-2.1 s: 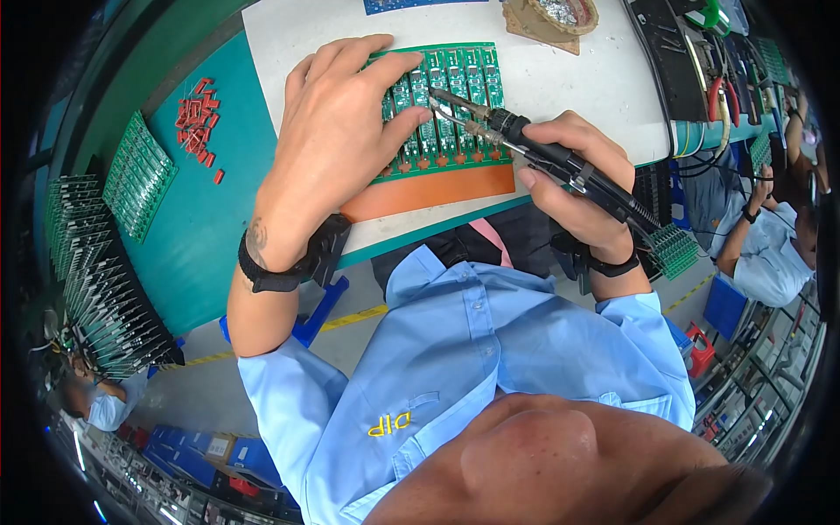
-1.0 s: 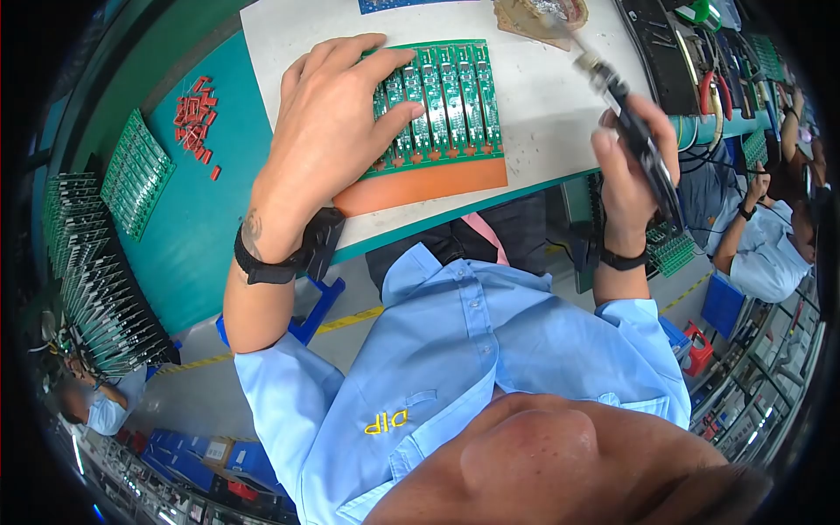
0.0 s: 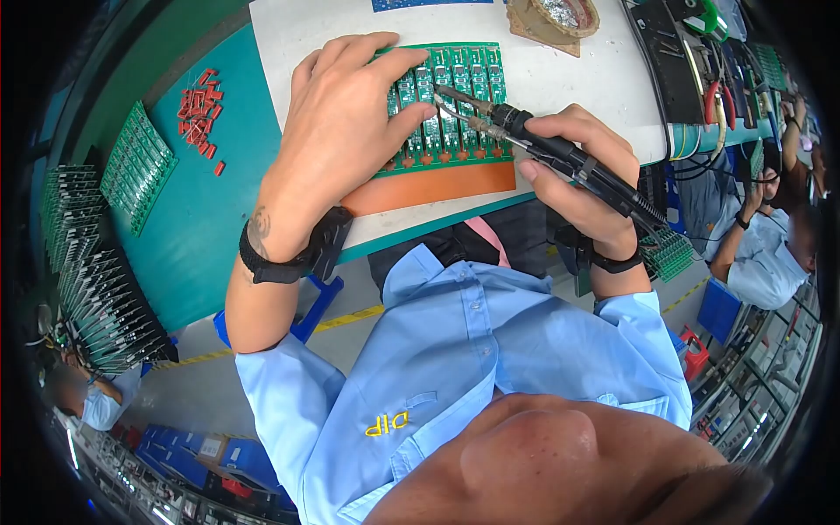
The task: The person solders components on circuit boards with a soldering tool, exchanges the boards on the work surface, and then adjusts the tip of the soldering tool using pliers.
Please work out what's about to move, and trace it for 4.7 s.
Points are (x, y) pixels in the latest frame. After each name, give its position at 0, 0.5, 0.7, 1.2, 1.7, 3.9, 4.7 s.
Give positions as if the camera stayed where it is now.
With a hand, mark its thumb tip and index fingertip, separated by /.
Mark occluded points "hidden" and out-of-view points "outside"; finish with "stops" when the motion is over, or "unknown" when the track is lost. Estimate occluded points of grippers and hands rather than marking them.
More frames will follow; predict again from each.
black soldering iron with solder feed tube: (560, 156) (625, 96) (616, 97) (617, 118) (614, 121) (543, 153) (559, 167)
left hand: (418, 108)/(418, 57) (421, 111)/(414, 56) (423, 114)/(415, 58) (425, 116)/(415, 53) (413, 107)/(403, 49) unknown
right hand: (528, 167)/(533, 126) (594, 103)/(621, 73) (588, 106)/(613, 74) (590, 113)/(612, 82) (583, 125)/(608, 92) (512, 165)/(516, 122) (526, 179)/(534, 135)

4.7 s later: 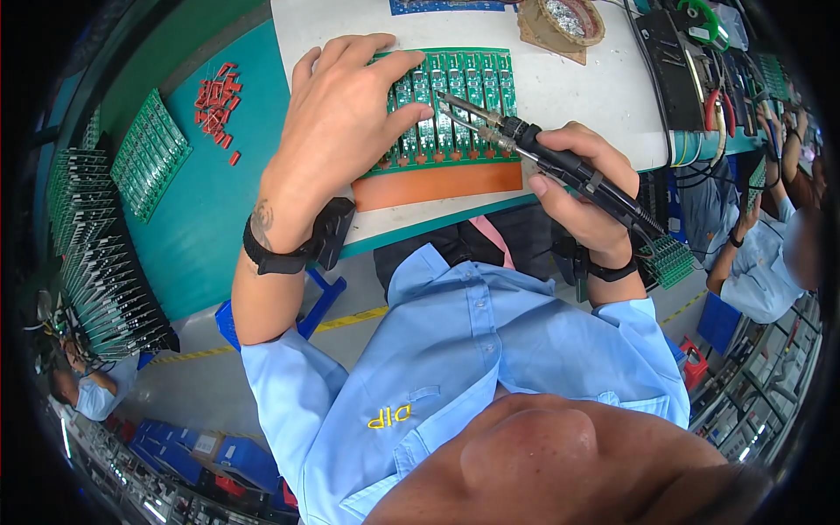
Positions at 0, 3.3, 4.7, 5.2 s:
black soldering iron with solder feed tube: (564, 167) (535, 150) (518, 148) (520, 148)
right hand: (533, 178)/(542, 136) (505, 164)/(508, 120) (492, 163)/(493, 121) unknown

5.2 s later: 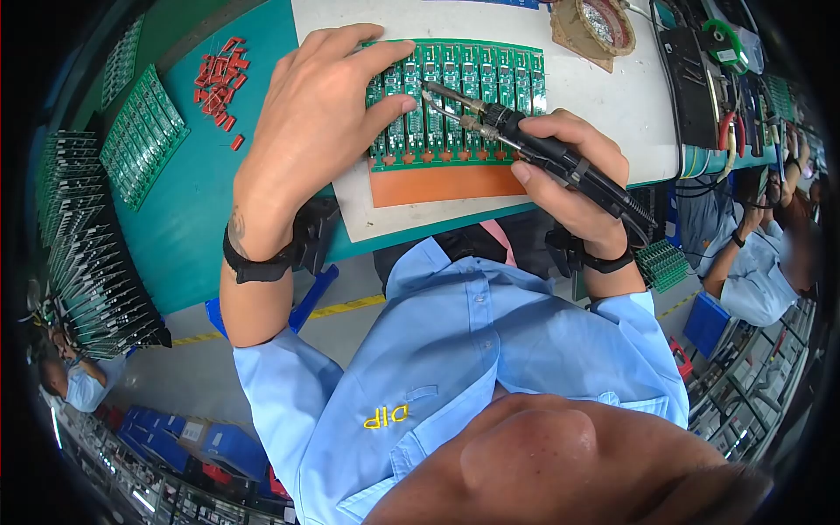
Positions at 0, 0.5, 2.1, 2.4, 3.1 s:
black soldering iron with solder feed tube: (552, 155) (555, 157) hidden (532, 149) (538, 155)

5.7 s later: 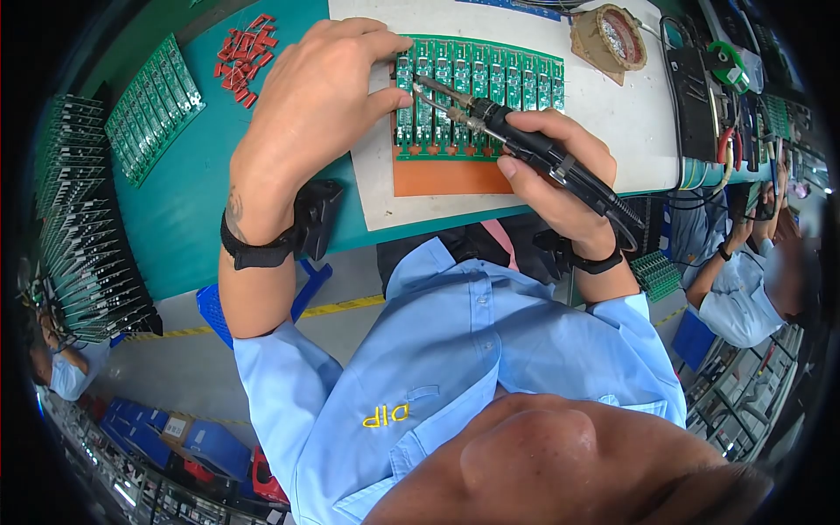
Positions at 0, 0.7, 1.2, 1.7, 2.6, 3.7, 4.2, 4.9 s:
black soldering iron with solder feed tube: (538, 150) (662, 134) (667, 142) (674, 157) (663, 148) (666, 141) (671, 154) (658, 102)
green circuit board panel: (177, 4) (177, 4) (177, 4) outside (134, 430) (107, 339) hidden hidden
right hand: (506, 160)/(513, 117) (640, 128)/(667, 109) (641, 134)/(662, 113) (641, 139)/(666, 118) (645, 122)/(655, 101) (652, 121)/(660, 102) (668, 133)/(673, 133) (670, 113)/(630, 73)

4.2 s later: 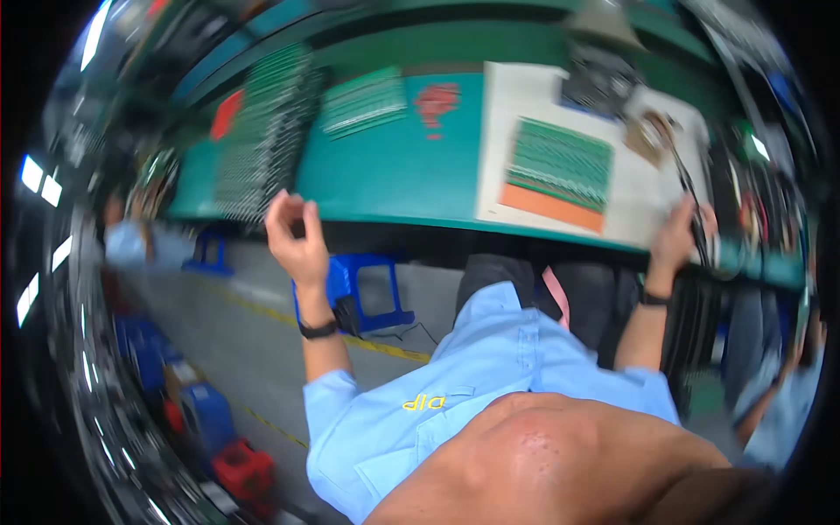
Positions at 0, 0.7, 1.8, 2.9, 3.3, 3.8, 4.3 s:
black soldering iron with solder feed tube: (690, 210) (674, 169) (674, 169) (674, 169) (674, 169) (674, 169) (650, 204)
red-handled pliers: (754, 208) (754, 208) (754, 208) hidden hidden (696, 199) (680, 271)
left hand: (312, 207)/(288, 193) (567, 271)/(577, 250) (576, 263)/(579, 238) (578, 271)/(580, 240) (576, 273)/(578, 242) (586, 266)/(590, 236) (657, 216)/(663, 216)
right hand: (689, 197)/(696, 200) (688, 179)/(660, 156) (744, 246)/(745, 251) (755, 193)/(763, 191) (729, 196)/(738, 187) (677, 195)/(681, 195) (669, 264)/(675, 254)

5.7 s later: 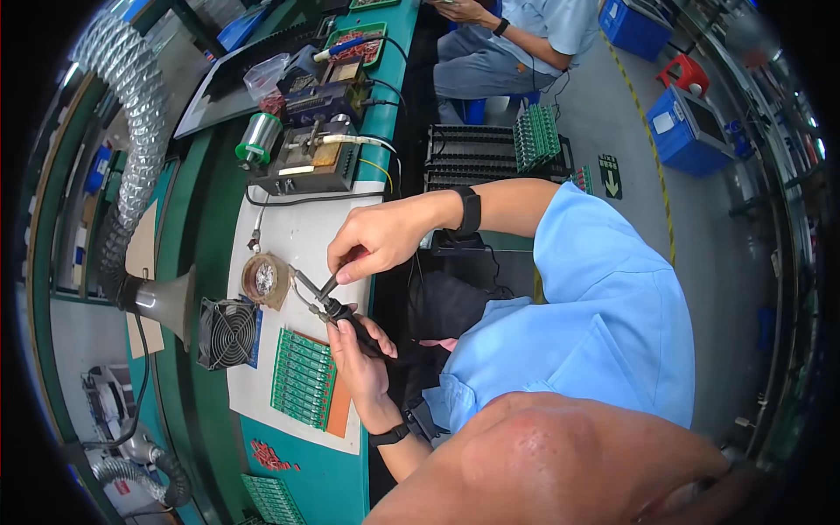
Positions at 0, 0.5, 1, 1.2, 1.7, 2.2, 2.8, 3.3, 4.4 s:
red-handled pliers: (341, 272) (346, 276) (349, 273) (350, 271) (346, 273) (347, 274) (347, 275) (352, 280) (359, 274)

